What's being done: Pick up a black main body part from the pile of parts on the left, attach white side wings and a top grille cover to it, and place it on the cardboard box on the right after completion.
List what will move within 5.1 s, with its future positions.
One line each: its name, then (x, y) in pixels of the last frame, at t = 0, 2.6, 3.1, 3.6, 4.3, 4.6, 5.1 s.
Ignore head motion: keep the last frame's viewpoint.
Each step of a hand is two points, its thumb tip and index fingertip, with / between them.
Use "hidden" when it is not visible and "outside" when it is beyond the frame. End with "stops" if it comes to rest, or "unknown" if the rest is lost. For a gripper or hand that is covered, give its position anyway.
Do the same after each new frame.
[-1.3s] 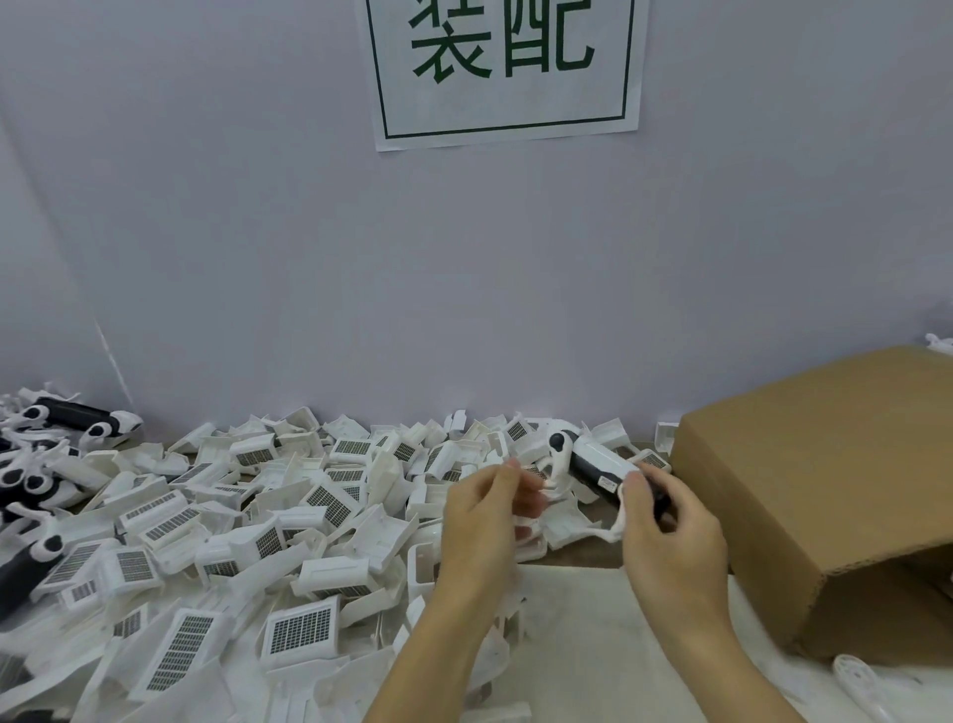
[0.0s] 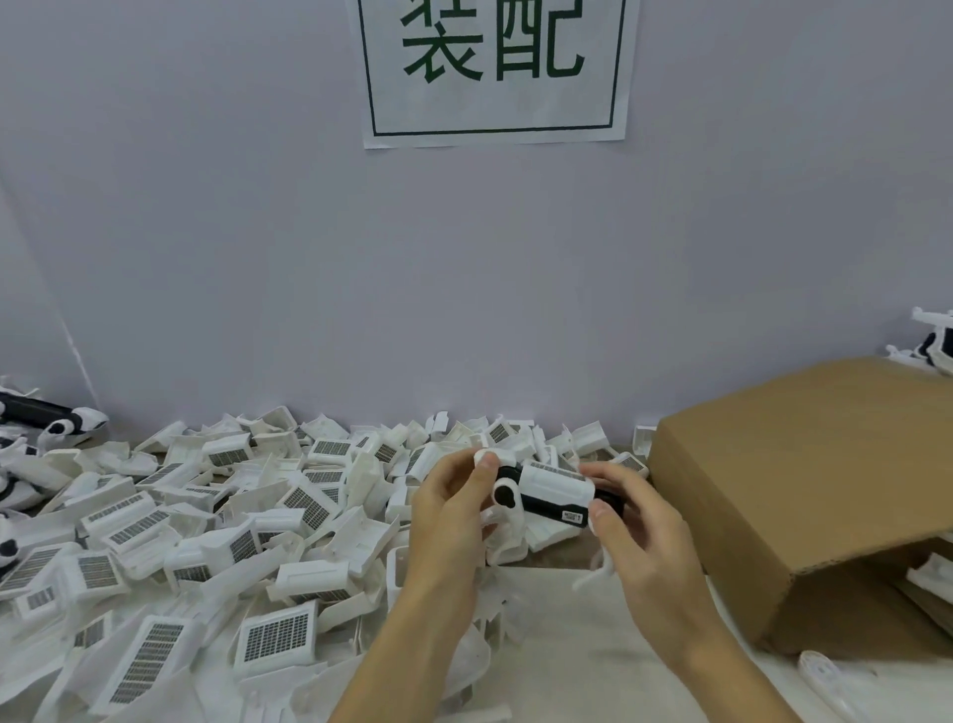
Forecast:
black toy robot dog body with white legs: (6, 543) hidden hidden hidden (557, 496) (577, 517) (542, 471)

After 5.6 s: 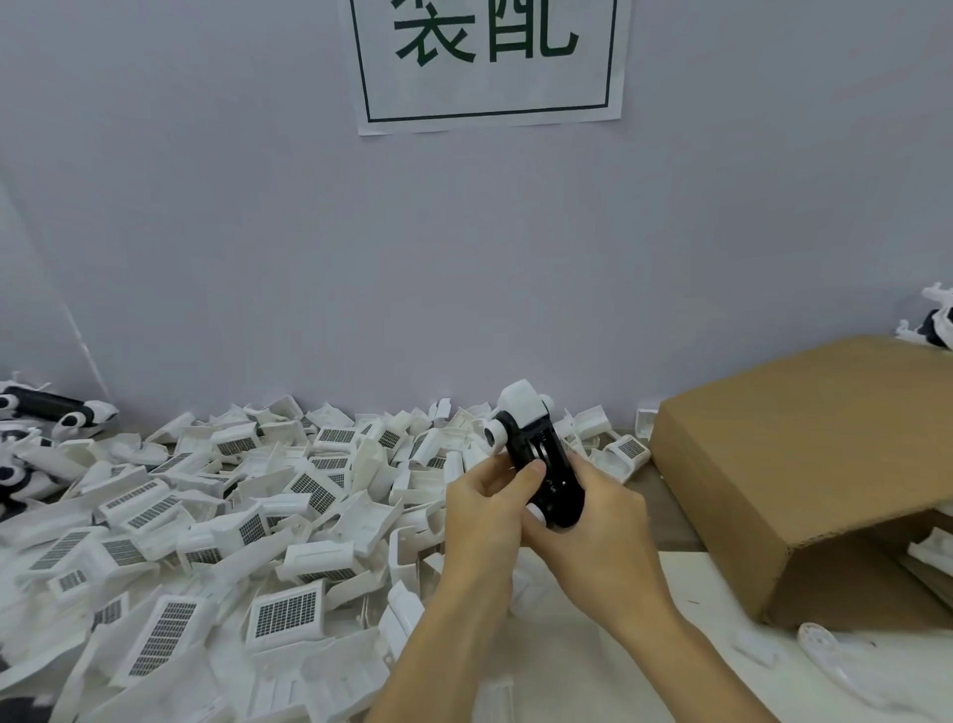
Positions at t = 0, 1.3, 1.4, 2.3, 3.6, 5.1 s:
black toy robot dog body with white legs: (539, 459) (583, 469) (585, 469) (475, 463) (508, 465) (509, 467)
left hand: (541, 467)/(546, 450) (575, 499)/(599, 471) (574, 496)/(598, 469) (492, 423)/(499, 446) (482, 449)/(500, 427) (487, 452)/(494, 434)
right hand: (511, 503)/(528, 465) (547, 463)/(574, 464) (550, 459)/(575, 463) (598, 454)/(586, 438) (522, 516)/(511, 523) (518, 505)/(510, 517)

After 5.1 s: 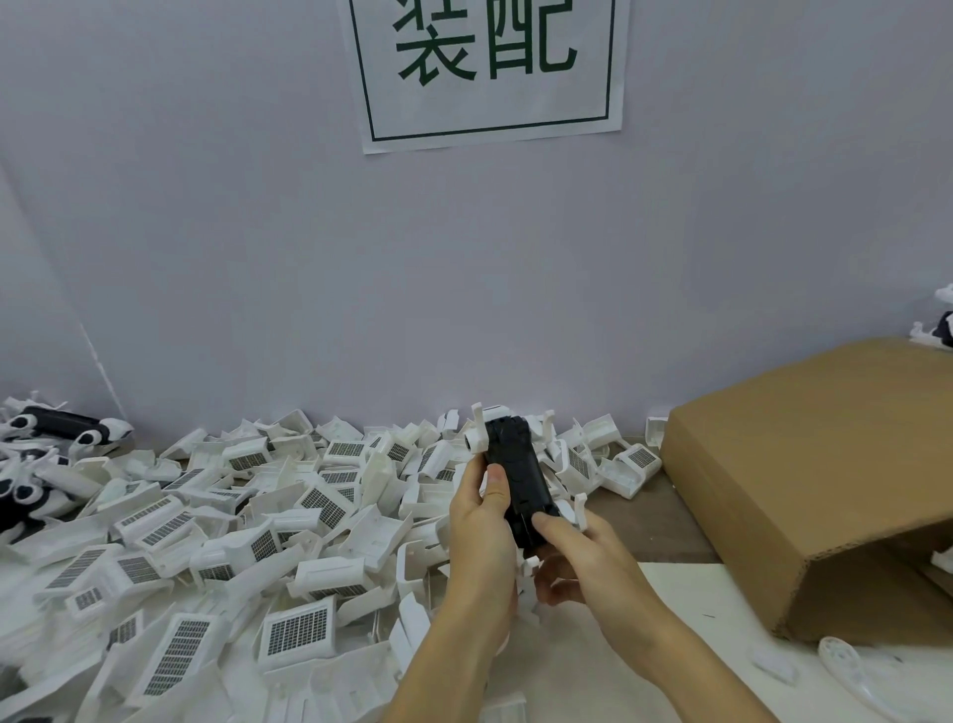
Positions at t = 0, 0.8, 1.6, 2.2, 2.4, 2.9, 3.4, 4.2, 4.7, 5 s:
black toy robot dog body with white legs: (518, 480) (518, 478) (436, 469) (493, 461) (511, 468) (574, 489) (573, 491) (558, 483) (559, 482) (558, 493)
white grille cover: hidden hidden (537, 588) (583, 499) (587, 481) (586, 499) (583, 493) (560, 483) (559, 482) (558, 491)
left hand: (495, 465)/(503, 446) (496, 461)/(507, 445) (467, 427)/(460, 445) (514, 442)/(510, 449) (541, 457)/(525, 451) (549, 459)/(590, 456) (543, 457)/(594, 464) (557, 463)/(575, 459) (544, 446)/(575, 462) (540, 444)/(586, 497)
right hand: (528, 518)/(520, 531) (534, 523)/(523, 535) (521, 637)/(532, 552) (599, 482)/(621, 428) (605, 470)/(620, 404) (567, 466)/(609, 404) (556, 453)/(605, 427) (564, 456)/(583, 454) (563, 437)/(534, 459) (555, 447)/(530, 465)

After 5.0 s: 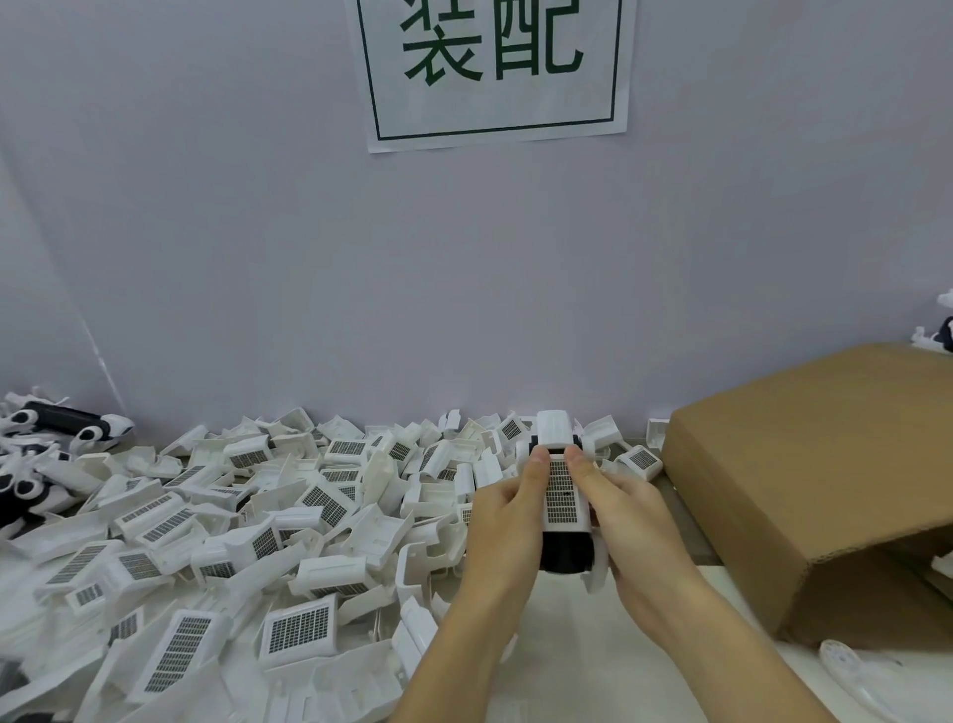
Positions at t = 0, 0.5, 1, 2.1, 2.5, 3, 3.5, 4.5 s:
black toy robot dog body with white legs: (561, 493) (564, 497) (575, 491) (563, 471) (558, 459) (561, 457) (609, 483) (536, 522)
white grille cover: (561, 492) (564, 494) (574, 490) (563, 468) (556, 453) (563, 451) (623, 472) (551, 515)
left hand: (543, 444)/(589, 498) (543, 445)/(575, 510) (577, 472)/(602, 484) (561, 487)/(567, 459) (568, 479)/(570, 456) (584, 486)/(562, 455) (554, 467)/(537, 453) (524, 459)/(520, 486)
right hand: (559, 448)/(533, 466) (563, 449)/(538, 481) (579, 446)/(549, 462) (584, 467)/(564, 452) (585, 452)/(574, 431) (581, 455)/(569, 437) (594, 459)/(591, 475) (514, 515)/(521, 534)

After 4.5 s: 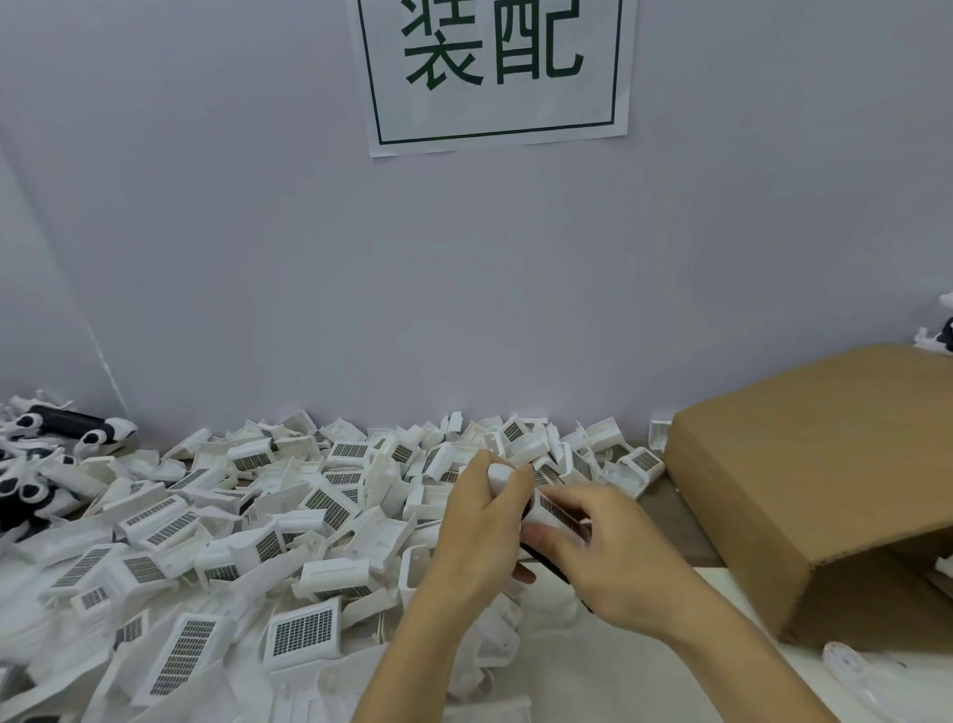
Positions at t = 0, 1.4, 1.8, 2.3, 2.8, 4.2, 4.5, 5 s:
black toy robot dog body with white legs: (539, 525) (536, 551) (545, 540) (575, 499) (567, 517) (528, 480) (545, 474) (492, 455)
white grille cover: (554, 517) (542, 533) (556, 522) (596, 502) (582, 514) (690, 649) outside hidden
left hand: (527, 461)/(522, 489) (520, 471)/(499, 501) (530, 452)/(524, 485) (586, 492)/(588, 511) (565, 523)/(576, 511) (523, 466)/(550, 482) (543, 466)/(565, 480) (488, 446)/(512, 452)
right hand: (517, 518)/(524, 536) (501, 541)/(558, 569) (517, 526)/(551, 555) (567, 451)/(565, 510) (552, 486)/(544, 508) (641, 561)/(638, 631) (932, 616)/(951, 680) (768, 603)/(741, 638)

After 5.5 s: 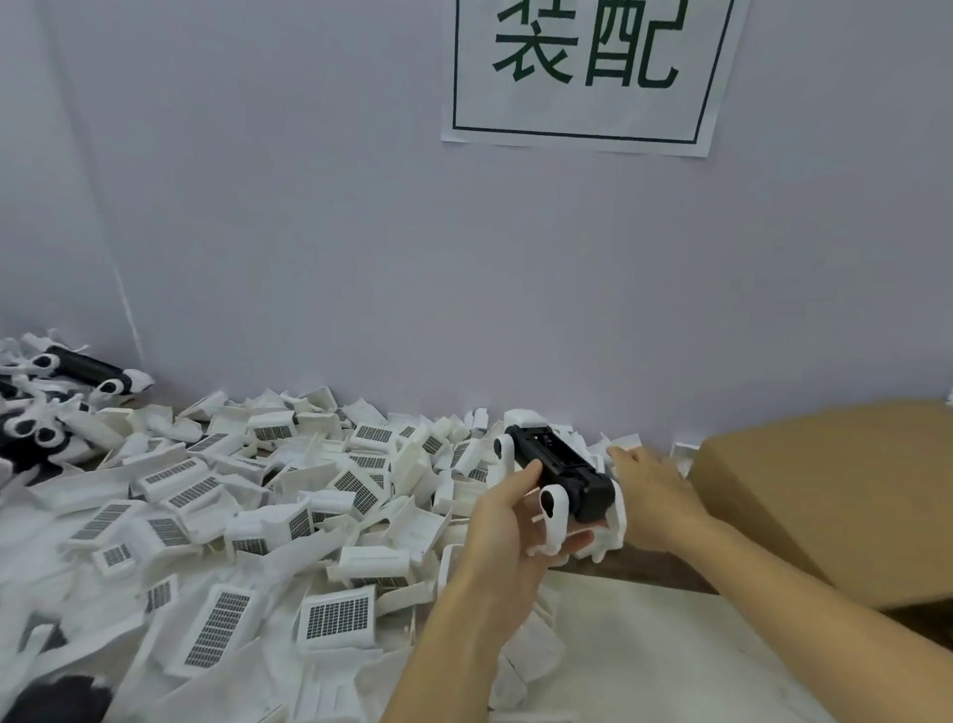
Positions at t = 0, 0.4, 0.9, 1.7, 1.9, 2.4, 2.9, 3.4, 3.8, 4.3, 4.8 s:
black toy robot dog body with white legs: (557, 473) (581, 485) (606, 501) (615, 514) (615, 519) (657, 525) (637, 529) (637, 532) (632, 530) (623, 520) (605, 495)
white grille cover: (622, 452) (653, 456) (697, 514) (634, 505) (630, 508) (662, 527) (633, 540) (632, 534) (626, 530) (617, 522) (603, 491)
left hand: (538, 467)/(570, 483) (565, 480)/(584, 490) (600, 495)/(614, 512) (614, 518)/(643, 507) (605, 512)/(642, 509) (632, 515)/(681, 532) (639, 495)/(651, 520) (612, 491)/(637, 544) (609, 487)/(639, 542) (606, 503)/(637, 533) (613, 510)/(624, 496)
right hand: (602, 507)/(606, 466) (639, 456)/(635, 458) (730, 505)/(715, 495) (628, 515)/(645, 490) (624, 518)/(632, 487) (678, 505)/(633, 525) (637, 509)/(614, 501) (651, 494)/(611, 511) (648, 493)/(603, 506) (628, 500)/(608, 498) (628, 504)/(604, 517)

